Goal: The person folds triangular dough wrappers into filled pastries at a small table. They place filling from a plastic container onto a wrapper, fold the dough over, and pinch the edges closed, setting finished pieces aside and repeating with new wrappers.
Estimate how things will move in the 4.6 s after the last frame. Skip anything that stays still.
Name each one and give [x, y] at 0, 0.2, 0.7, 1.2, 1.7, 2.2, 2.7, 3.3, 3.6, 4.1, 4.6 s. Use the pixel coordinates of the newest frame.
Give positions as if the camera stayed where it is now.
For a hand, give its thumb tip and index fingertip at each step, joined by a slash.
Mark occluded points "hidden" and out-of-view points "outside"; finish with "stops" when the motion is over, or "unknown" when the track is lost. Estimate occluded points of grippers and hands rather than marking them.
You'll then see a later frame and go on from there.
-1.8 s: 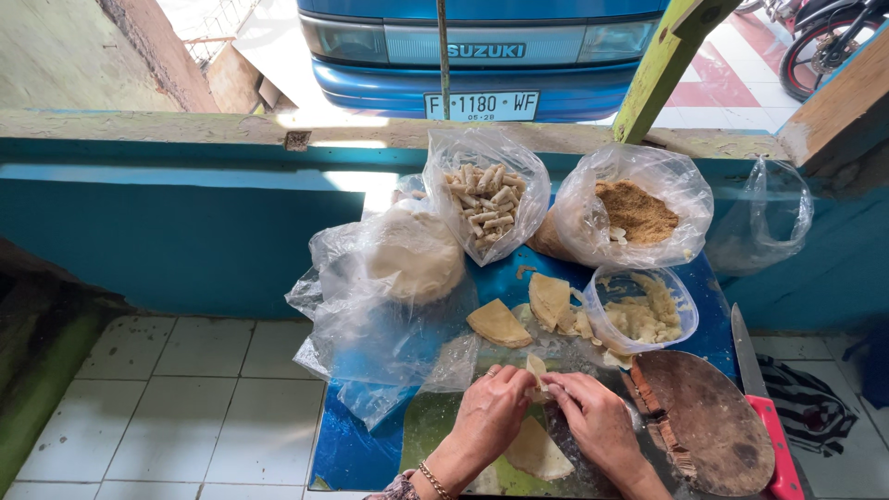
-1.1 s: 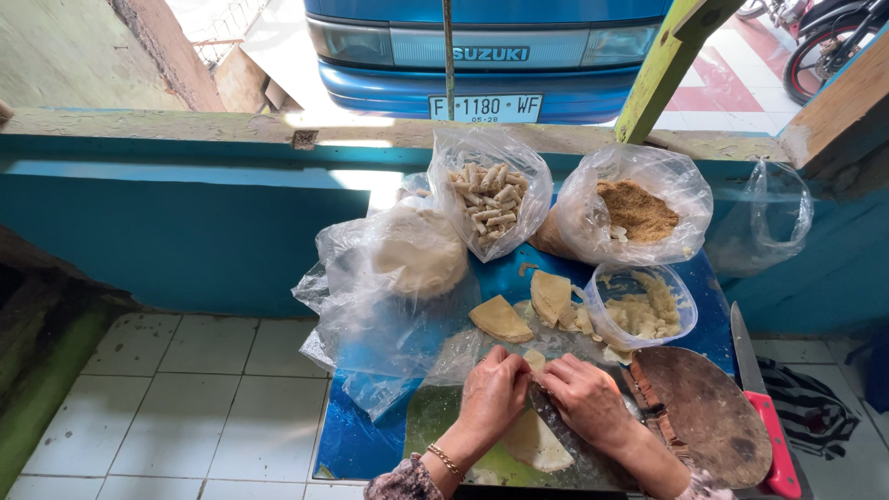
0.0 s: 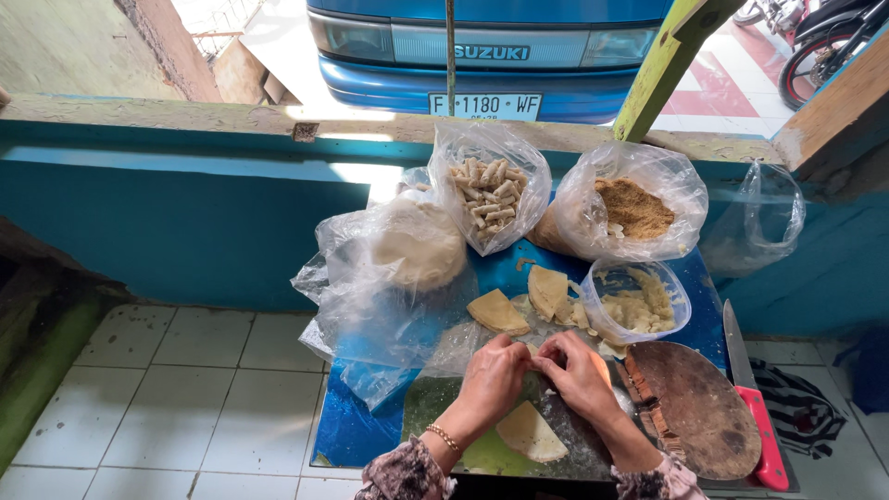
triangular dough wrapper: [532, 356] [533, 356] [534, 356] [535, 356] [528, 361] [529, 378] hidden hidden hidden hidden hidden
triangular dough wrapper: [531, 433] [531, 433] [531, 433] [531, 433] [531, 433] [531, 433] [531, 433] [535, 437] [537, 411] [532, 411] [527, 412]
left hand: [525, 362]/[524, 364] [524, 353]/[521, 354] [524, 354]/[526, 352] [524, 345]/[518, 347] [535, 373]/[525, 355] [523, 375]/[512, 378] [511, 430]/[502, 421] [518, 428]/[516, 410] [517, 402]/[512, 394] [506, 423]/[509, 412] [504, 425]/[509, 411]
right hand: [535, 366]/[541, 361] [537, 371]/[537, 352] [538, 366]/[539, 348] [533, 371]/[537, 343] [543, 374]/[538, 356] [534, 390]/[532, 370] [520, 332]/[527, 327] [528, 420]/[533, 406] [586, 356]/[585, 329] [613, 353]/[591, 332] [548, 407]/[530, 383]

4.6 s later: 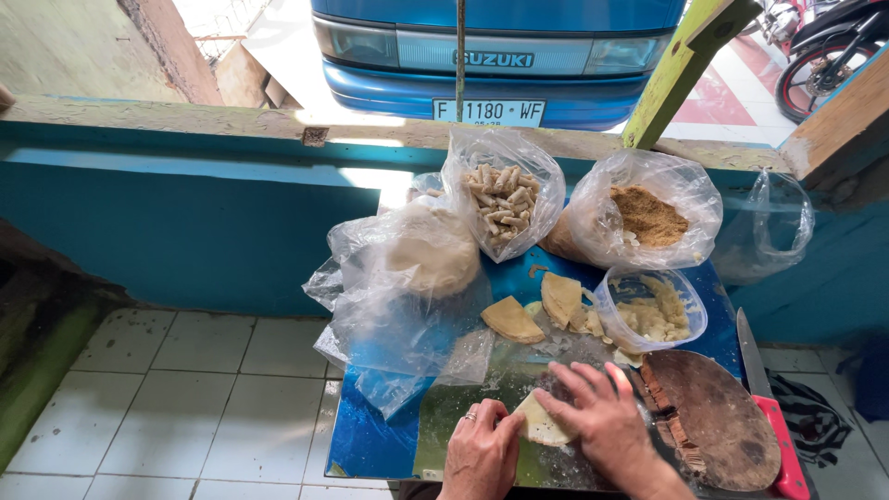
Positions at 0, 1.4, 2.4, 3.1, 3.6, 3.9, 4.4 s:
right hand: [560, 416]/[541, 391] [610, 352]/[620, 336] [560, 413]/[551, 390] [663, 351]/[656, 340] [632, 234]/[643, 243] [630, 227]/[636, 225] [644, 212]/[643, 215]

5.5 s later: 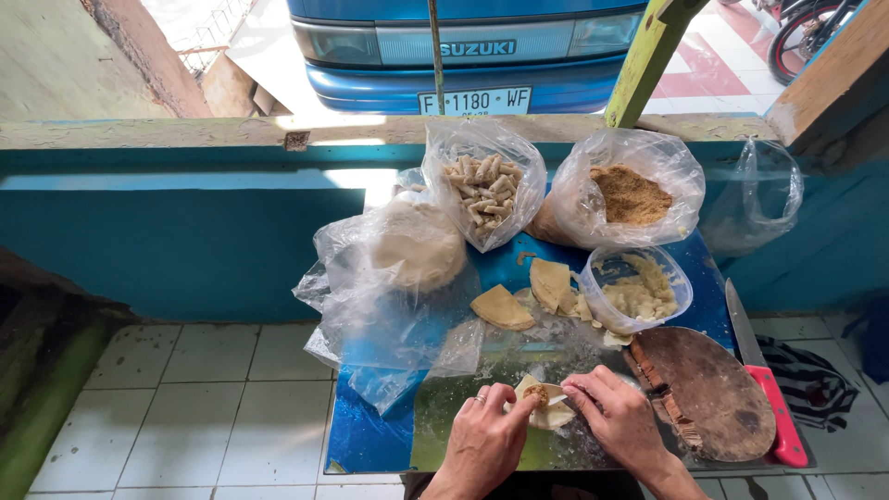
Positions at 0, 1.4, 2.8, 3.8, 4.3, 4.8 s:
left hand: [522, 421]/[534, 398] [527, 427]/[533, 401] [523, 420]/[518, 405] [525, 407]/[522, 407] [522, 411]/[520, 411] [523, 397]/[521, 398]
right hand: [569, 392]/[570, 382] [584, 383]/[584, 376] [553, 426]/[556, 406] [542, 417]/[549, 405] [534, 410]/[542, 402] [538, 412]/[541, 400]

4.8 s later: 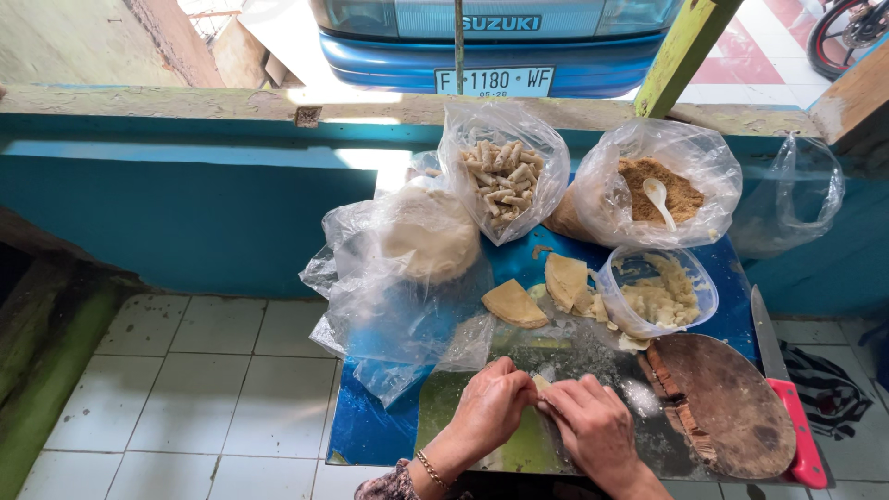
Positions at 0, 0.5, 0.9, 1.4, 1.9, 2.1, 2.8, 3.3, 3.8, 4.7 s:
triangular dough wrapper: [540, 389] [540, 391] [541, 385] [542, 378] [543, 365] [544, 364] [507, 247] hidden hidden hidden
stack of triangular wrappers: [514, 304] [514, 304] [514, 304] [514, 304] [514, 304] [514, 304] [514, 304] [514, 304] [526, 305] [545, 343]
left hand: [530, 394]/[528, 395] [525, 393]/[531, 389] [532, 396]/[533, 389] [532, 393]/[534, 386] [529, 378]/[530, 367] [535, 373]/[528, 365] [496, 253]/[491, 251] [494, 189]/[494, 169] [513, 290]/[505, 287] [541, 359]/[547, 346]
right hand: [544, 410]/[548, 398] [547, 406]/[547, 387] [544, 384]/[548, 379] [549, 388]/[554, 381] [578, 369]/[555, 350] [595, 373]/[598, 354] [578, 417]/[571, 404] [655, 347]/[667, 315] [618, 356]/[620, 329] [555, 375]/[559, 353]

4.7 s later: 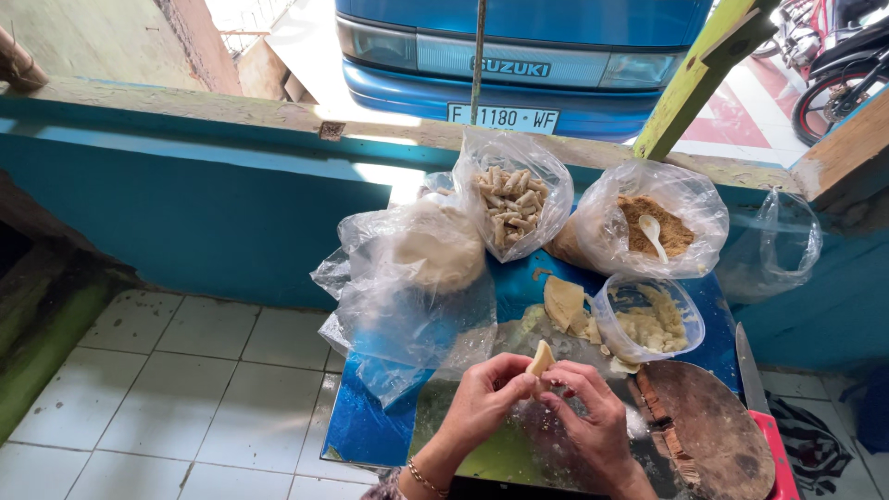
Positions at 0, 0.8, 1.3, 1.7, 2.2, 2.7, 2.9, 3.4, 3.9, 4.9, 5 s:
stack of triangular wrappers: [540, 360] [529, 374] [529, 378] [525, 379] [524, 389] [525, 388] [518, 390] [522, 395] [505, 374] [515, 378] [523, 389]
triangular dough wrapper: hidden hidden hidden hidden hidden hidden hidden hidden [554, 362] [531, 340] [531, 340]
left hand: [534, 378]/[540, 366] [514, 382]/[523, 373] [516, 379]/[527, 376] [533, 394]/[528, 378] [523, 387]/[519, 383] [523, 389]/[519, 383] [533, 398]/[520, 385] [521, 393]/[520, 387] [489, 374]/[491, 366] [514, 387]/[517, 376] [518, 392]/[520, 379]
right hand: [547, 395]/[552, 373] [606, 354]/[602, 307] [533, 409]/[539, 395] [546, 390]/[544, 378] [542, 393]/[532, 387] [547, 395]/[537, 387] [541, 402]/[538, 396] [548, 396]/[538, 392] [585, 351]/[577, 345] [529, 397]/[529, 378] [541, 389]/[531, 377]

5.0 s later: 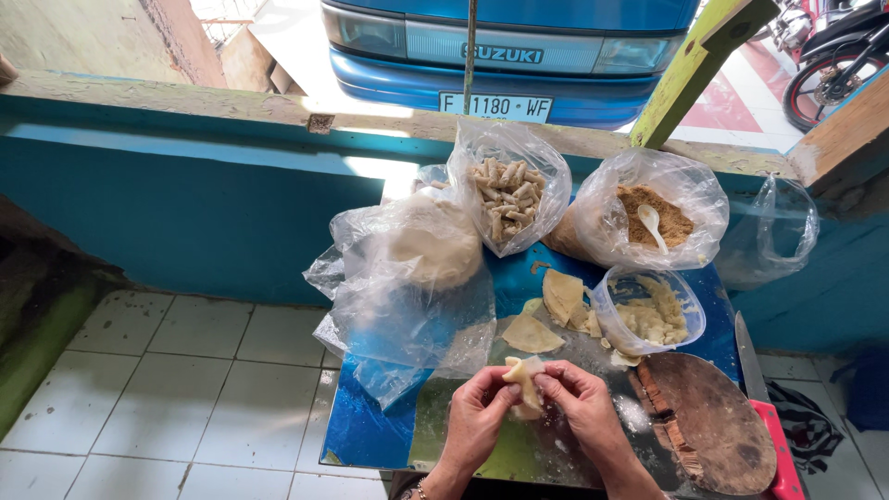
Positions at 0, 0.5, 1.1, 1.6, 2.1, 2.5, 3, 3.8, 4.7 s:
stack of triangular wrappers: [522, 383] [489, 383] [489, 386] [495, 395] [494, 402] hidden hidden hidden [472, 391]
triangular dough wrapper: hidden [568, 354] [516, 361] [560, 344] [532, 362] [521, 360] [537, 364] stops
left hand: [517, 387]/[519, 373] [480, 386]/[485, 378] [481, 387]/[486, 378] [487, 398]/[490, 389] [478, 398]/[481, 378] [507, 387]/[515, 361] [501, 388]/[505, 367] [504, 385]/[511, 372] [580, 388]/[582, 382]
right hand: [540, 382]/[531, 371] [589, 350]/[580, 339] [544, 392]/[531, 358] [572, 337]/[562, 330] [549, 395]/[534, 356] [545, 394]/[530, 357] [577, 329]/[588, 324] [605, 332]/[607, 328] [628, 369]/[604, 362]

